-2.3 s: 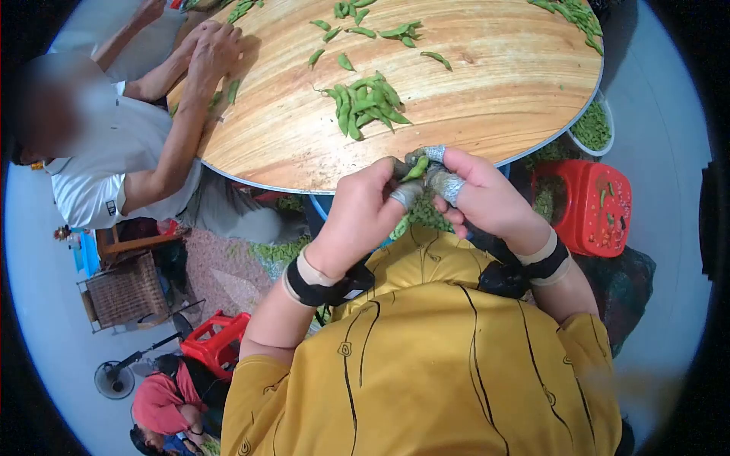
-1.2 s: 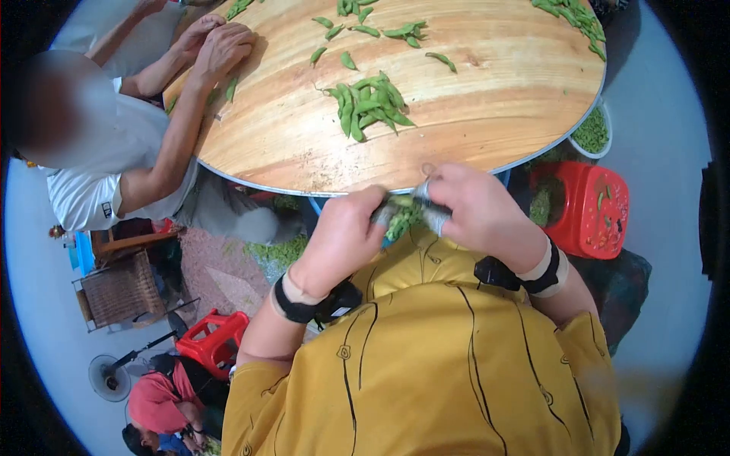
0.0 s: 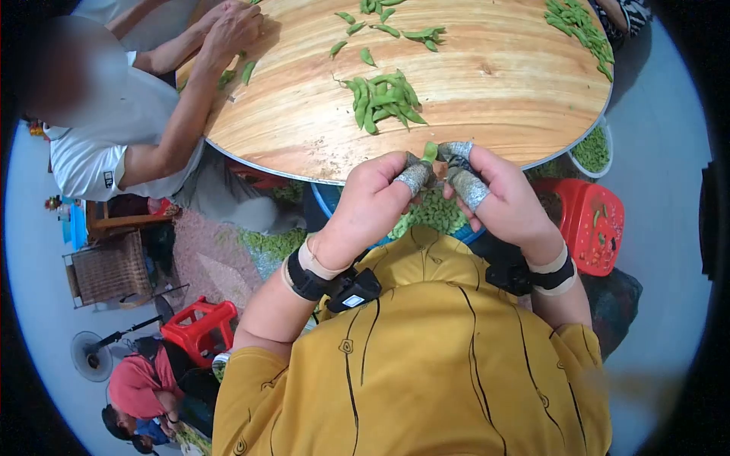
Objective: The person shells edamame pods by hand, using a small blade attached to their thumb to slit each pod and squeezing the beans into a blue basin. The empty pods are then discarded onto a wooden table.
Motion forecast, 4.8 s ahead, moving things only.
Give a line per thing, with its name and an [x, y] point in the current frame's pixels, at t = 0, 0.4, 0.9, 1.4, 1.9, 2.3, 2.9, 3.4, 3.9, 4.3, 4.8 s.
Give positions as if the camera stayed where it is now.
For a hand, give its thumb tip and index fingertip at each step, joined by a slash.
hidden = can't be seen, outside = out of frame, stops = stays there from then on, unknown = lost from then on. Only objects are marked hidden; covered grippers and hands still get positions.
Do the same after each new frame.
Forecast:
curved green edamame pod: [429, 154] [445, 173] [422, 152] [426, 155] [437, 156] [442, 172] [446, 175] [452, 181] [441, 170] [450, 175] [442, 182]
left hand: [419, 173]/[430, 181] [421, 197]/[425, 183] [412, 166]/[425, 178] [415, 178]/[426, 180] [420, 177]/[427, 179] [421, 194]/[429, 187] [425, 187]/[443, 201] [441, 199]/[452, 200] [421, 173]/[436, 176] [425, 195]/[430, 167] [429, 185]/[431, 173]
right hand: [457, 181]/[437, 160] [462, 183]/[439, 163] [458, 182]/[436, 156] [461, 183]/[442, 157] [459, 184]/[434, 160] [457, 184]/[434, 164] [464, 157]/[441, 146] [461, 167]/[454, 169] [449, 176]/[448, 164] [458, 156]/[449, 158] [447, 169]/[436, 166]

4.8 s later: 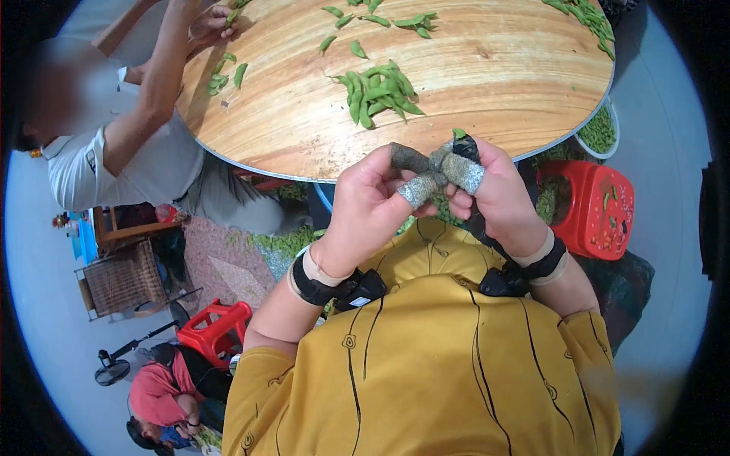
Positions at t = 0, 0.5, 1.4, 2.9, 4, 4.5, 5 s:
curved green edamame pod: [440, 178] [431, 163] [447, 180] [448, 207] hidden [449, 186] [445, 186]
left hand: [428, 180]/[429, 168] [408, 173]/[413, 159] [413, 210]/[424, 200] [425, 218]/[431, 194] [429, 185]/[431, 196] [443, 198]/[444, 207] [415, 209]/[422, 199]
right hand: [446, 162]/[434, 160] [448, 153]/[439, 149] [460, 177]/[452, 177] [466, 185]/[451, 185] [448, 190]/[442, 178] [471, 176]/[457, 180] [459, 177]/[458, 171]

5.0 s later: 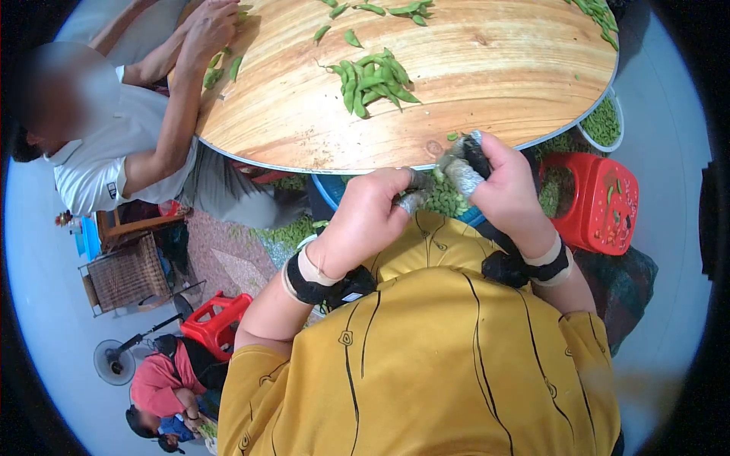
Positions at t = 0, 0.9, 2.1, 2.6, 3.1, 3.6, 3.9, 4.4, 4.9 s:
short green edamame pod: hidden hidden [425, 148] [425, 140] [432, 170] [424, 175] [433, 187] [419, 136] [574, 192]
left hand: [409, 200]/[417, 190] [357, 85]/[364, 76] [414, 172]/[424, 162] [416, 163]/[429, 159] [417, 188]/[425, 179] [405, 178]/[421, 179] [410, 181]/[428, 185] [401, 157]/[399, 148] [555, 201]/[549, 193]
right hand: [453, 167]/[452, 160] [548, 191]/[549, 180] [455, 178]/[426, 140] [467, 171]/[440, 129] [457, 195]/[432, 168] [441, 195]/[423, 169] [438, 197]/[427, 175] [463, 210]/[465, 198] [503, 231]/[494, 207]

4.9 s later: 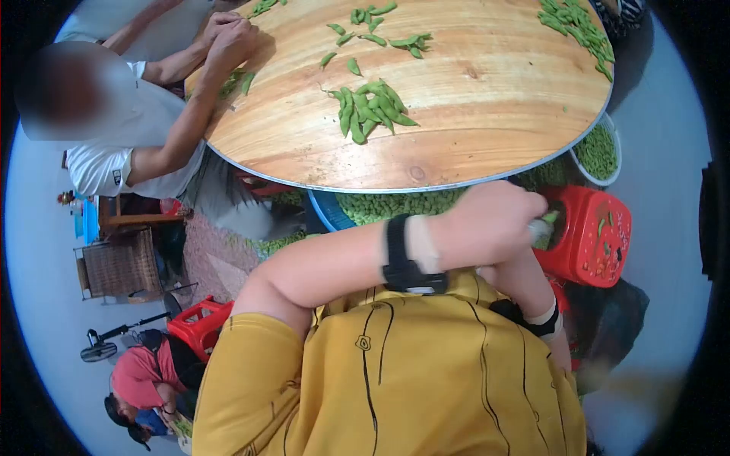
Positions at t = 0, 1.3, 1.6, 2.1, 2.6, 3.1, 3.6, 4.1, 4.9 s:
green edamame pod: hidden [371, 147] [395, 161] [408, 163] [429, 161] [429, 186] [413, 205] [400, 222] hidden
left hand: [529, 226]/[524, 219] [373, 169]/[381, 164] [391, 186]/[405, 182] [394, 189]/[405, 194] [402, 185]/[396, 183] [397, 214]/[406, 207] [389, 218]/[400, 231] [384, 233]/[400, 238] [378, 219]/[390, 224]
right hand: [480, 254]/[472, 232] [419, 177]/[405, 167] [415, 184]/[401, 153] [426, 182]/[402, 166] [444, 174]/[433, 158] [435, 197]/[431, 179] [412, 217]/[410, 204] [409, 232]/[413, 217] [402, 218]/[405, 208]

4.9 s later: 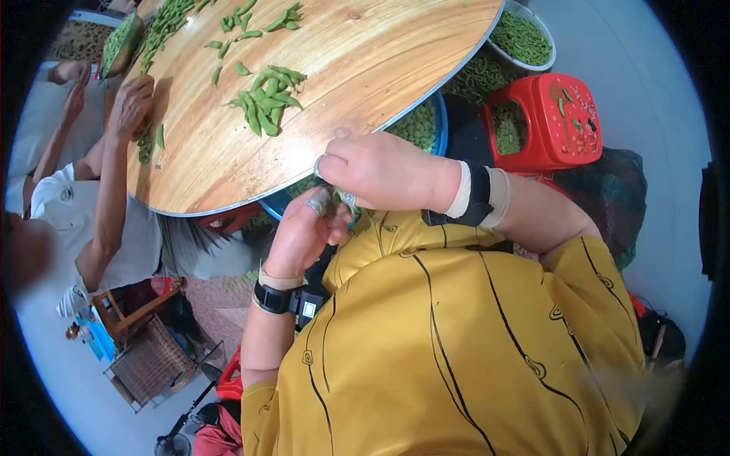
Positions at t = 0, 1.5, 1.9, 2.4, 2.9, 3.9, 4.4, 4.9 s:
green edamame pod: hidden hidden hidden [296, 64] [323, 70] [286, 144] [303, 136] [317, 140]
plump green edamame pod: hidden hidden hidden hidden [315, 100] [315, 100] [323, 150] [332, 201]
left hand: [328, 197]/[341, 196] [340, 219]/[357, 209] [313, 210]/[305, 203] [283, 221]/[279, 218] [315, 191]/[317, 177] [243, 208]/[249, 184] [302, 165]/[315, 154] [305, 166]/[301, 157]
right hand: [346, 184]/[342, 173] [361, 195]/[356, 177] [335, 161]/[335, 151] [308, 68]/[306, 50] [340, 72]/[334, 69] [307, 132]/[289, 121] [346, 143]/[329, 134] [344, 150]/[311, 133]

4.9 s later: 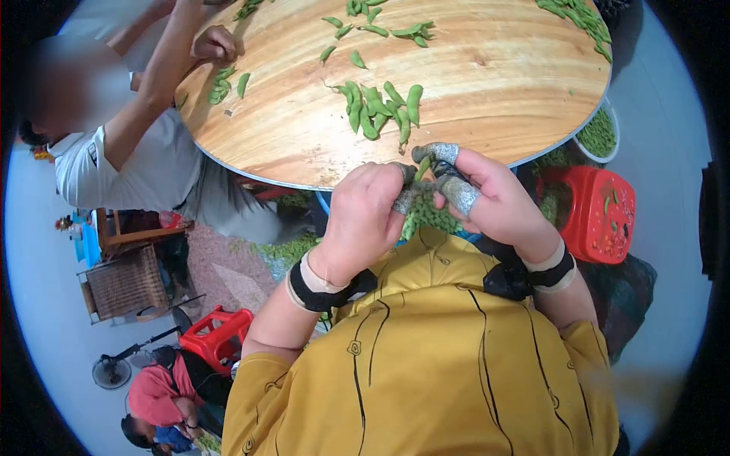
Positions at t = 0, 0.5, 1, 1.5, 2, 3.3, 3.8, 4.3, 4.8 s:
green edamame pod: [423, 168] [417, 181] [421, 206] [405, 213] [364, 161] hidden hidden hidden hidden
plump green edamame pod: [408, 226] [408, 230] [407, 234] [406, 238] [365, 210] [412, 176] [404, 178] [404, 200] [400, 195]
left hand: [400, 186]/[399, 175] [397, 199]/[399, 188] [407, 224]/[427, 214] [390, 228]/[390, 223] [359, 185]/[376, 174] [412, 205]/[420, 196] [402, 201]/[412, 192] [403, 221]/[402, 212] [398, 205]/[406, 215]
right hand: [446, 189]/[420, 159] [450, 208]/[416, 189] [438, 216]/[438, 194] [429, 229]/[431, 213] [422, 222]/[416, 197] [433, 189]/[423, 179] [444, 206]/[413, 175] [430, 211]/[409, 208] [443, 222]/[411, 207]

